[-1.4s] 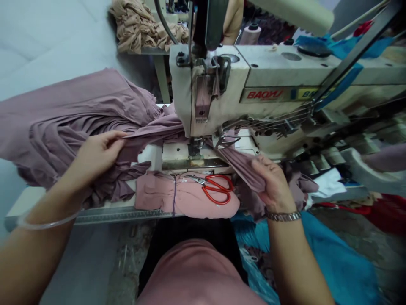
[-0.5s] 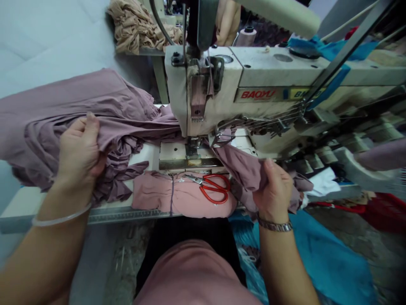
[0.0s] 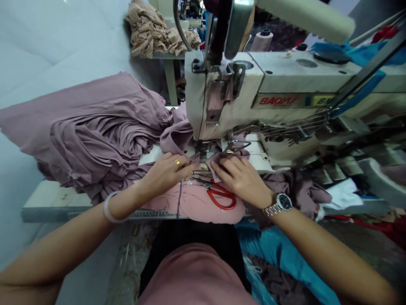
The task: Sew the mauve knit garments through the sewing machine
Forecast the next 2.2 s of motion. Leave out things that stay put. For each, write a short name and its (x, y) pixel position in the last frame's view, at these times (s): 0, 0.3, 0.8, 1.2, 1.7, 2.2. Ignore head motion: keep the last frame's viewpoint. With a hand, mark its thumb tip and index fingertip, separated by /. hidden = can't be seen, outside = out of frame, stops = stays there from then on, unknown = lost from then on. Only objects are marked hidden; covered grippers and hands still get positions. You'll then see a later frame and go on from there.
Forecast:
left hand: (188, 171)/(196, 165) (189, 175)/(194, 173) (193, 174)/(200, 163) (193, 173)/(200, 163) (193, 171)/(201, 160) (196, 171)/(201, 163)
right hand: (223, 173)/(212, 163) (213, 180)/(208, 165) (207, 178)/(203, 163) (208, 178)/(204, 162) (207, 176)/(203, 161) (208, 173)/(202, 161)

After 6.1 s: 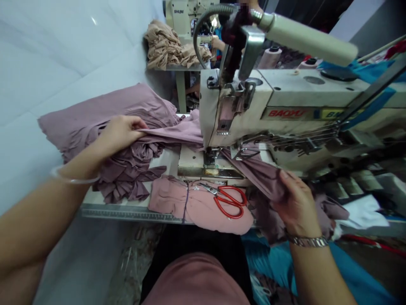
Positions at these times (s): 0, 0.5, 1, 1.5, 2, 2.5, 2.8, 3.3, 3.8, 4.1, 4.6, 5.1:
mauve knit garment: (189, 136) (191, 145) (191, 144) (193, 150) (191, 151) (191, 149) (191, 149) (191, 148) (191, 147) (193, 149) (192, 147) (193, 144)
left hand: (153, 131)/(148, 130) (161, 157)/(163, 156) unknown
right hand: (278, 173)/(277, 172) (283, 176)/(273, 170) (292, 178)/(281, 174) (228, 182)/(220, 169) (219, 181)/(215, 167) (215, 181)/(212, 167) (213, 181)/(211, 167) (214, 181)/(211, 167) (213, 178)/(210, 163) (215, 178)/(210, 169) (215, 171)/(210, 165) (220, 171)/(212, 164)

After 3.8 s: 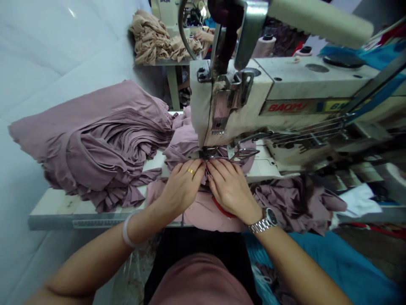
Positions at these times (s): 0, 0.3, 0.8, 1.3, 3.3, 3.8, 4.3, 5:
mauve knit garment: hidden hidden hidden hidden (184, 127) (178, 140) (182, 138) (184, 148)
left hand: (199, 177)/(205, 164) (200, 180)/(206, 172) (206, 177)/(206, 167) (203, 173)/(204, 165) (189, 106)/(191, 104) (142, 135)/(138, 138) (156, 140)/(162, 130) (195, 181)/(203, 170)
right hand: (210, 178)/(206, 163) (213, 179)/(207, 169) (212, 170)/(207, 165) (217, 171)/(209, 163) unknown

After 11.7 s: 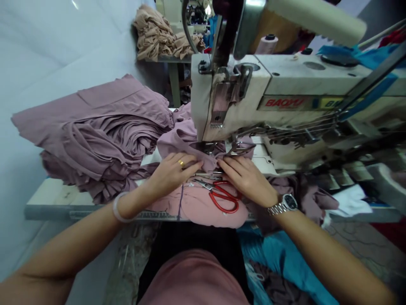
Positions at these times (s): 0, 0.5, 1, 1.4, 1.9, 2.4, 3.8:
right hand: (225, 177)/(216, 164) (225, 176)/(217, 160) (218, 180)/(211, 169) (214, 178)/(208, 166) (213, 181)/(206, 168) (207, 177)/(206, 161) (215, 170)/(206, 160)

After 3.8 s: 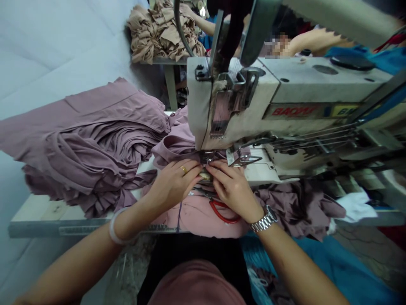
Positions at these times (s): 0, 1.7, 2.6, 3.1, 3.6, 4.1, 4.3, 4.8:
left hand: (200, 178)/(202, 168) (128, 136)/(140, 130) (122, 134)/(131, 140) (193, 186)/(201, 178) (196, 188)/(202, 174) stops

